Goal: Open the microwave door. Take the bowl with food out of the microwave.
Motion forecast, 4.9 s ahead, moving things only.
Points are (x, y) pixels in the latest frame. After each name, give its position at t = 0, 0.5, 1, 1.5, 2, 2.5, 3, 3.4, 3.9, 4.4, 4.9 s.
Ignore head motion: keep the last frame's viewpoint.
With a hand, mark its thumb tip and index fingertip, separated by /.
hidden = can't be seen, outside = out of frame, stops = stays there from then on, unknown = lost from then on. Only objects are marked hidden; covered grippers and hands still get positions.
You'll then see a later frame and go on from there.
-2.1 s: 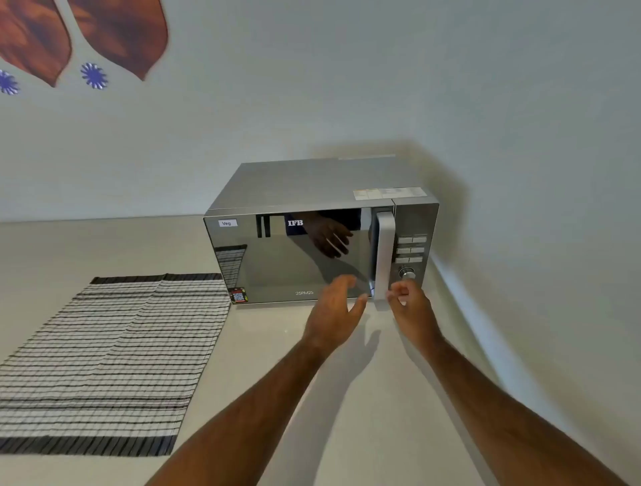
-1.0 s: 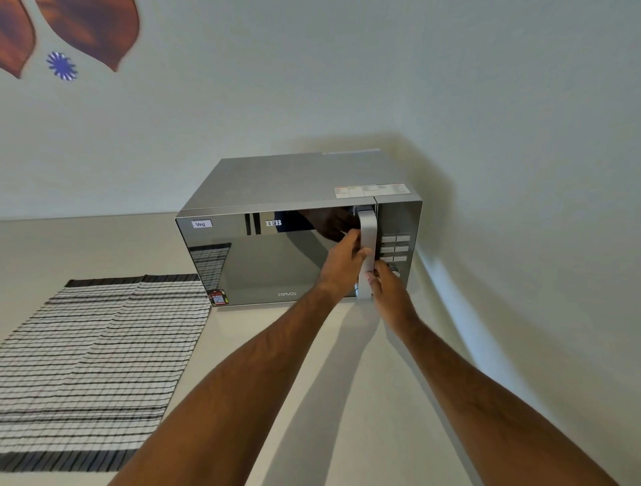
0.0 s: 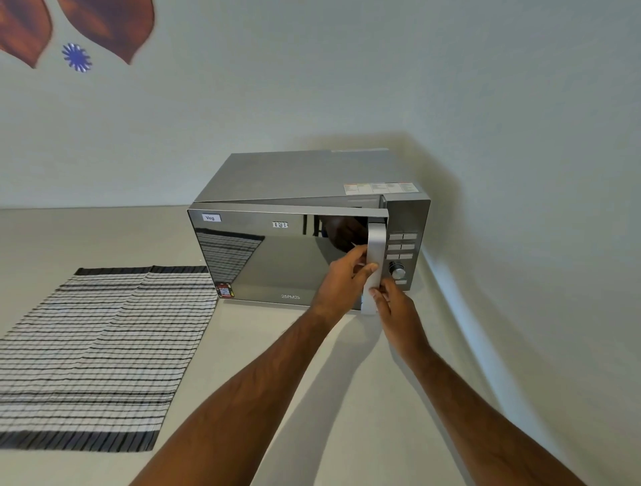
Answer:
mirrored microwave door with silver handle: (288, 259) (282, 273) (265, 284) (239, 305) (203, 323) (171, 330) (171, 320) stops
left hand: (374, 267)/(371, 253) (364, 298)/(361, 280) (322, 344)/(329, 324) (231, 381)/(254, 376) (81, 392)/(167, 407) (2, 374)/(85, 402) (89, 343)/(98, 334) (298, 348)/(290, 331) (297, 289)/(287, 281) (274, 242)/(276, 247) (282, 228)/(280, 233)
right hand: (373, 289)/(371, 284) (361, 320)/(363, 315) (327, 368)/(332, 364) (282, 403)/(304, 421) (285, 391)/(300, 420) (318, 388)/(333, 387) (342, 374)/(353, 370) (340, 352)/(349, 355) (321, 311)/(325, 312) (304, 251)/(303, 254) (305, 220)/(308, 231)

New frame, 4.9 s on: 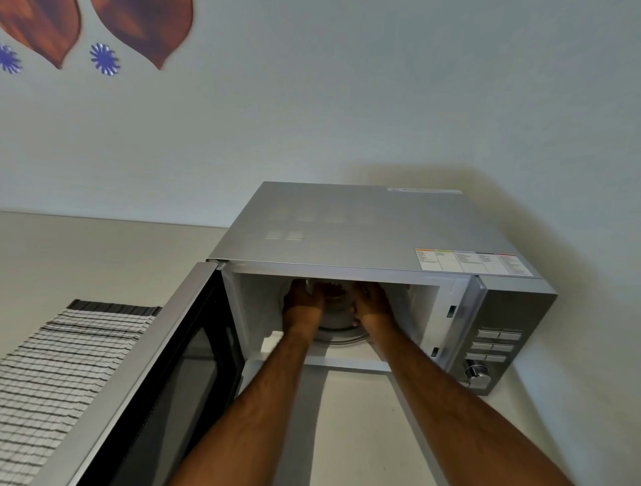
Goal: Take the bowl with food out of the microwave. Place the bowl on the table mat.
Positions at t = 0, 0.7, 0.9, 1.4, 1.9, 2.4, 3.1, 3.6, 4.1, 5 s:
glass bowl with orange food: (332, 291) (332, 294) (332, 299) (343, 338) (350, 456) outside outside outside outside outside
left hand: (317, 283)/(313, 286) (312, 290)/(318, 294) (314, 298)/(320, 302) (321, 331)/(326, 339) (313, 458)/(311, 437) outside outside outside outside outside
right hand: (348, 276)/(349, 288) (349, 291)/(347, 291) (353, 299)/(351, 298) (367, 338)/(370, 329) (389, 455)/(390, 454) outside outside outside outside outside

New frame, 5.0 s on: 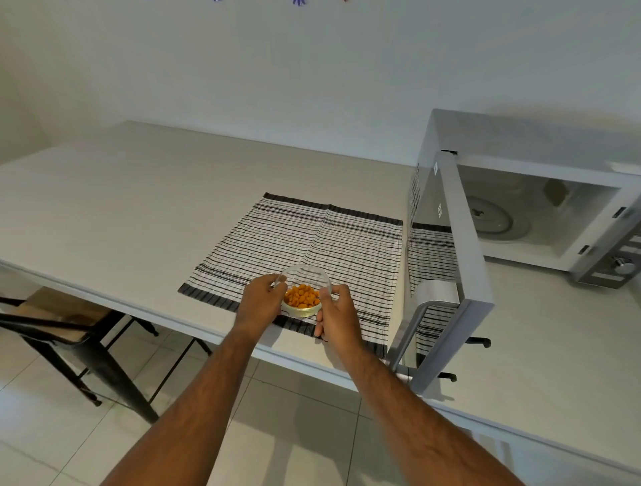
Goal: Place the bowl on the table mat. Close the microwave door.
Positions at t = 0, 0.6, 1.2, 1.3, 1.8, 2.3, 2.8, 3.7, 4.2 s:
mirrored microwave door with silver handle: (436, 261) (436, 261) (486, 266) (496, 267) (540, 252) (533, 238) (523, 223) (518, 217) (522, 217)
left hand: (281, 281)/(286, 279) (313, 261)/(316, 255) (508, 315)/(514, 311) (535, 317)/(538, 312) (640, 304)/(639, 293) outside outside outside/(627, 214) (568, 271)/(556, 268)
right hand: (324, 289)/(321, 290) (324, 303)/(339, 285) (417, 349)/(408, 346) (439, 352)/(432, 345) (573, 368)/(572, 372) (619, 313)/(597, 314) (611, 276)/(594, 278) (597, 260)/(580, 268) (581, 290)/(590, 285)

